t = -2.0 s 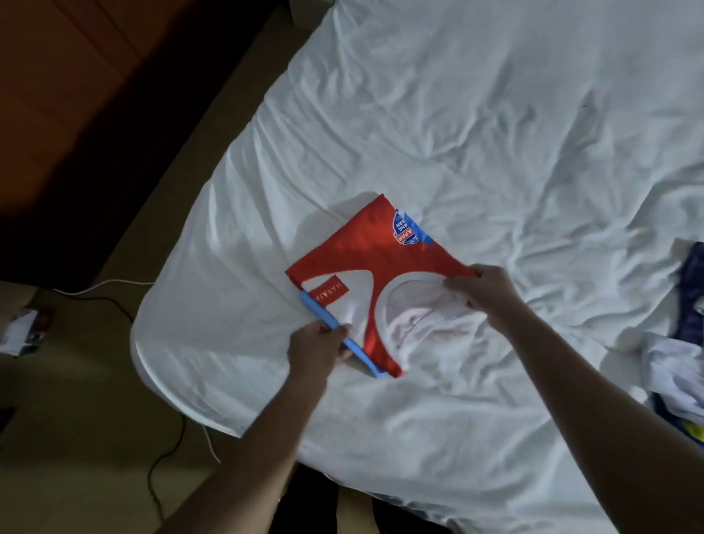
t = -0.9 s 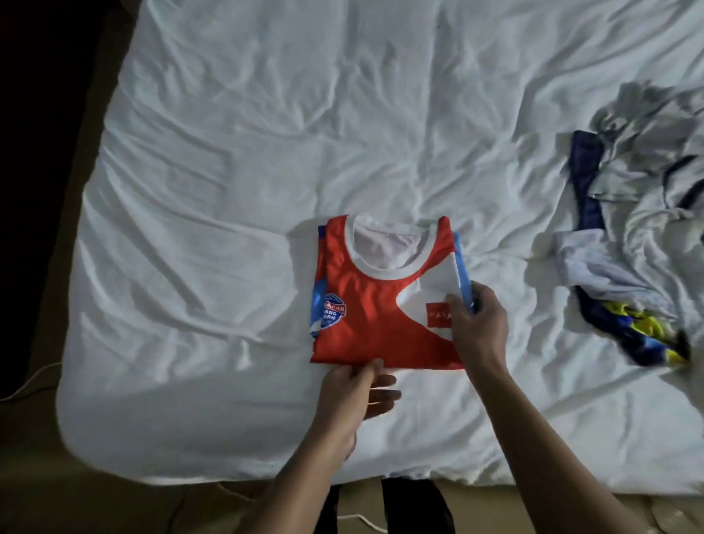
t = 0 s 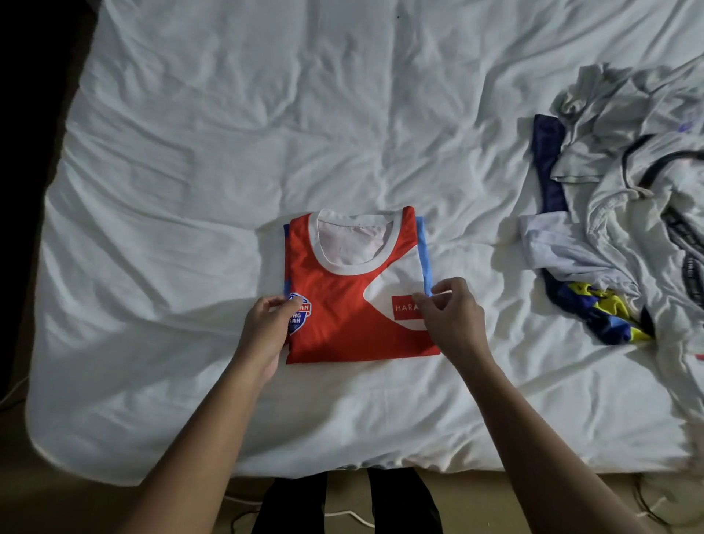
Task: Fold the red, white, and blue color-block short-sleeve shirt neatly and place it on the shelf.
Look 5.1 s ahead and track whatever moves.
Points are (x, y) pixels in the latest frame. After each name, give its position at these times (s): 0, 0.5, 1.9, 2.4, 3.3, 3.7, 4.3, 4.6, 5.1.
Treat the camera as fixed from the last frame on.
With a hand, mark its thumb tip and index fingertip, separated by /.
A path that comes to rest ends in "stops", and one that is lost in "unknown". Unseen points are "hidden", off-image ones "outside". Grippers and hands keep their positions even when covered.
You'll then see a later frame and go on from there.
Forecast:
left hand: (302, 298)/(298, 304) (306, 287)/(288, 294) (303, 331)/(294, 336) (294, 312)/(291, 324) (295, 243)/(289, 249) (295, 248)/(281, 255) (289, 233)/(273, 234) (346, 289)/(331, 252) (335, 268)/(322, 233)
right hand: (420, 294)/(435, 295) (417, 284)/(446, 277) (431, 320)/(452, 315) (430, 303)/(445, 301) (418, 238)/(423, 245) (411, 243)/(439, 230) (423, 217)/(441, 218) (367, 271)/(389, 233) (370, 262)/(385, 227)

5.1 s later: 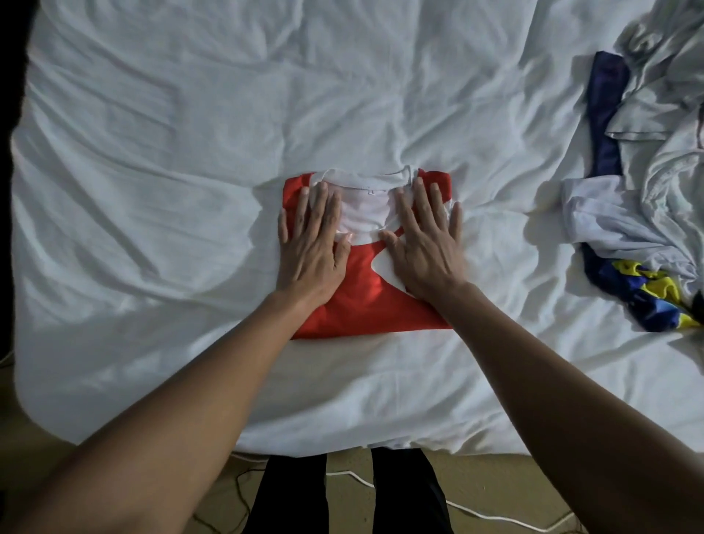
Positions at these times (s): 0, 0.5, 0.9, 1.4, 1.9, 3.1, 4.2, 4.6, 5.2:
red, white and blue shirt: (367, 259) (369, 265) (368, 263) (367, 268) (202, 362) outside outside outside outside
left hand: (345, 234)/(331, 194) (307, 296)/(295, 255) (308, 266)/(316, 246) (289, 289)/(288, 226) (39, 506)/outside unknown
right hand: (385, 229)/(404, 189) (437, 285)/(451, 245) (424, 258)/(432, 229) (455, 264)/(449, 217) (276, 353)/(218, 269) unknown

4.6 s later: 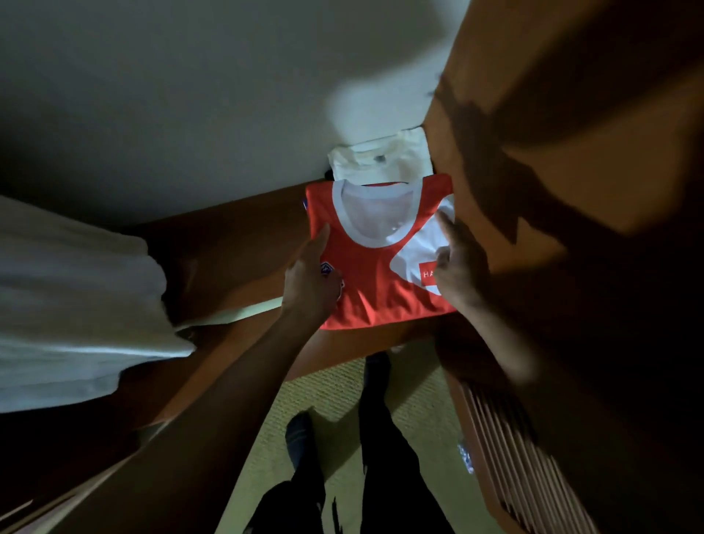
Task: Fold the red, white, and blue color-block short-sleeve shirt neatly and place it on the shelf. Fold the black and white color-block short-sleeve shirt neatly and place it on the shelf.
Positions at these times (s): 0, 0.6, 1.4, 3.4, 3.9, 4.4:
red, white and blue shirt: (381, 255) (382, 191) (387, 188) (387, 188) (387, 188) hidden
left hand: (334, 276)/(323, 226) (360, 208)/(343, 175) (357, 219)/(341, 207) unknown
right hand: (445, 252)/(441, 211) (419, 185)/(423, 152) (385, 209)/(391, 187) outside/(575, 518) outside outside

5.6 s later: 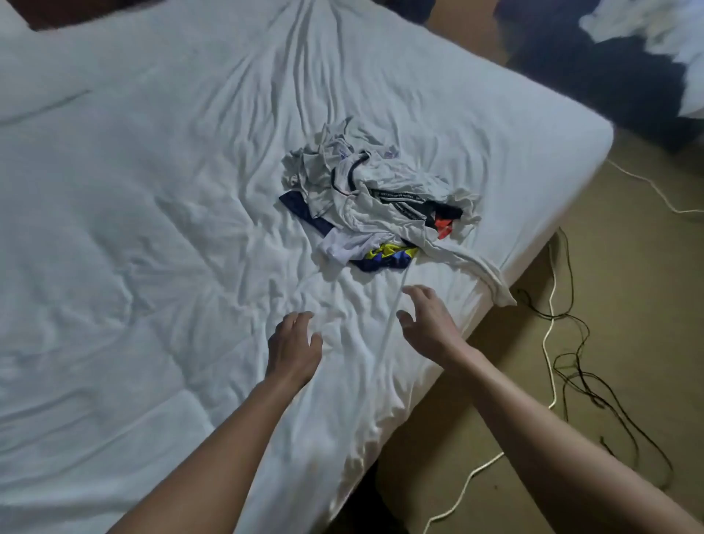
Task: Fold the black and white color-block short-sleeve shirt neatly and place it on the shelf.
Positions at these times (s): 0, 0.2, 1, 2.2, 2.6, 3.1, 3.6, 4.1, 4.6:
black and white shirt: (394, 201) (394, 201) (383, 215) outside outside (41, 221) (46, 272) outside (88, 222)
left hand: (315, 333)/(310, 316) (334, 306)/(322, 288) (338, 311)/(324, 291) unknown
right hand: (402, 314)/(406, 290) (410, 262)/(410, 245) (396, 242)/(394, 238) outside outside outside outside (81, 183)/(83, 187) (161, 143)/(183, 123)

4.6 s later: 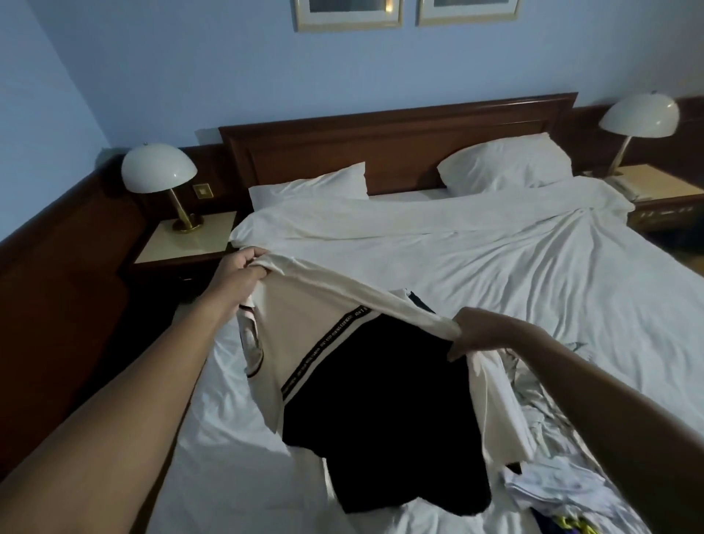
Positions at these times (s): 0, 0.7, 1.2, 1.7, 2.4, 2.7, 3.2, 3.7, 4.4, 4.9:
black and white shirt: (374, 385) (349, 200) (364, 398) (364, 445) (370, 454) (370, 463) (384, 464) (381, 466) (365, 466) (337, 481)
left hand: (268, 269)/(276, 259) (232, 147)/(245, 133) (241, 454)/(251, 443) outside outside outside outside outside (233, 504)/(227, 526) (195, 532)/outside
right hand: (449, 363)/(466, 348) (467, 196)/(463, 185) (419, 486)/(413, 466) outside outside outside (546, 522)/(546, 524) outside outside outside

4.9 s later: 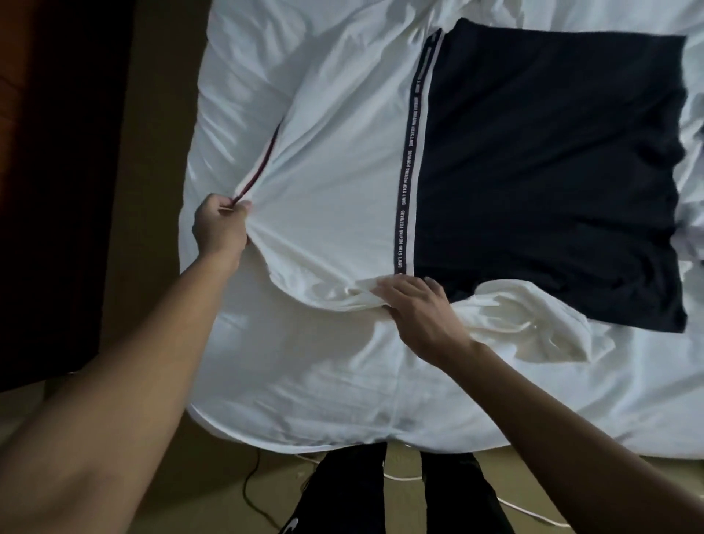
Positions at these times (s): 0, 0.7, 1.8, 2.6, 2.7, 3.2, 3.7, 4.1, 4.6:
black and white shirt: (462, 176) (470, 176) (499, 150) (493, 146) (494, 144) (471, 147) (456, 148) (454, 146) (463, 140)
left hand: (250, 202)/(242, 208) (345, 274)/(360, 266) (446, 233)/(444, 223) (413, 249)/(400, 213) (412, 239)/(398, 208) (309, 191)/(286, 164) (276, 199)/(270, 199) (313, 201)/(302, 163) (338, 112)/(336, 124)
right hand: (390, 308)/(375, 290) (542, 299)/(539, 297) (671, 291)/(654, 276) (677, 243)/(692, 228) (660, 232)/(676, 209) (485, 169)/(498, 129) (490, 141)/(483, 138) (491, 161)/(503, 131) (569, 133)/(571, 116)

